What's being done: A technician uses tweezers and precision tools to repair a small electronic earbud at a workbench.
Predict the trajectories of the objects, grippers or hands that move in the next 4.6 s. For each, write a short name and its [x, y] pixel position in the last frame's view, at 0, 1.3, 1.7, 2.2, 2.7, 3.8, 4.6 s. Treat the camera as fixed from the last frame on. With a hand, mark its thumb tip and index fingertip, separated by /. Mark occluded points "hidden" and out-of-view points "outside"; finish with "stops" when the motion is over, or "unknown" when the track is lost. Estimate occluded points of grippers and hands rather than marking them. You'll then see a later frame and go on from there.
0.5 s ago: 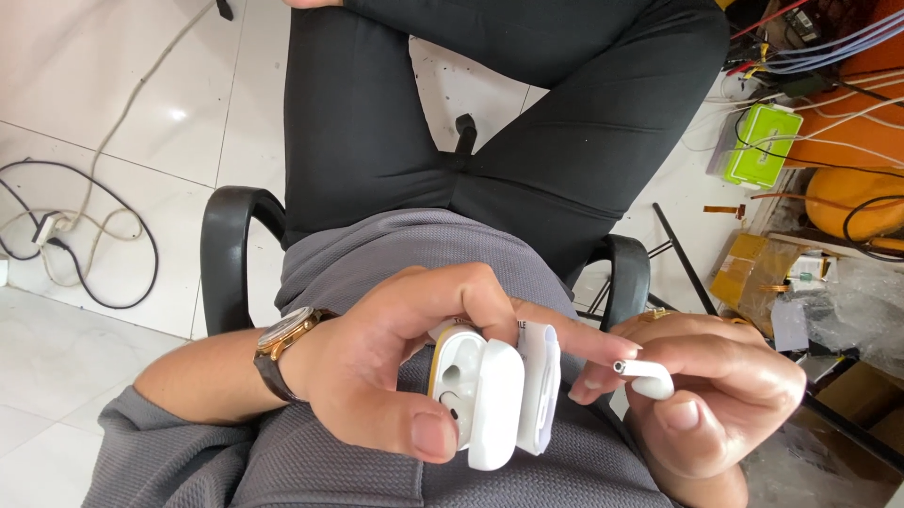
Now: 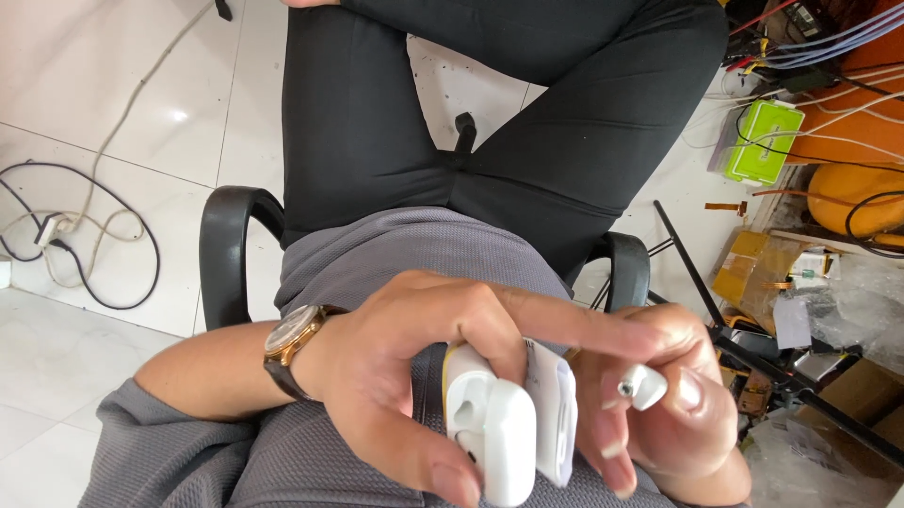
white earbud charging case with folded paper: [506, 423] [511, 312] [480, 315] [472, 321] [462, 283] [472, 308] [465, 297]
white wireless earbud: [643, 385] [615, 391] [631, 355] [615, 370] [599, 349] [614, 357] [615, 368]
left hand: [471, 494]/[497, 385] [453, 304]/[543, 300] [406, 349]/[495, 297] [413, 356]/[476, 307] [408, 289]/[476, 273] [410, 326]/[487, 295] [412, 302]/[485, 293]
right hand: [667, 383]/[614, 399] [652, 396]/[678, 427] [637, 376]/[584, 297] [582, 353]/[692, 372] [618, 338]/[662, 365] [612, 379]/[630, 339] [583, 383]/[647, 399]

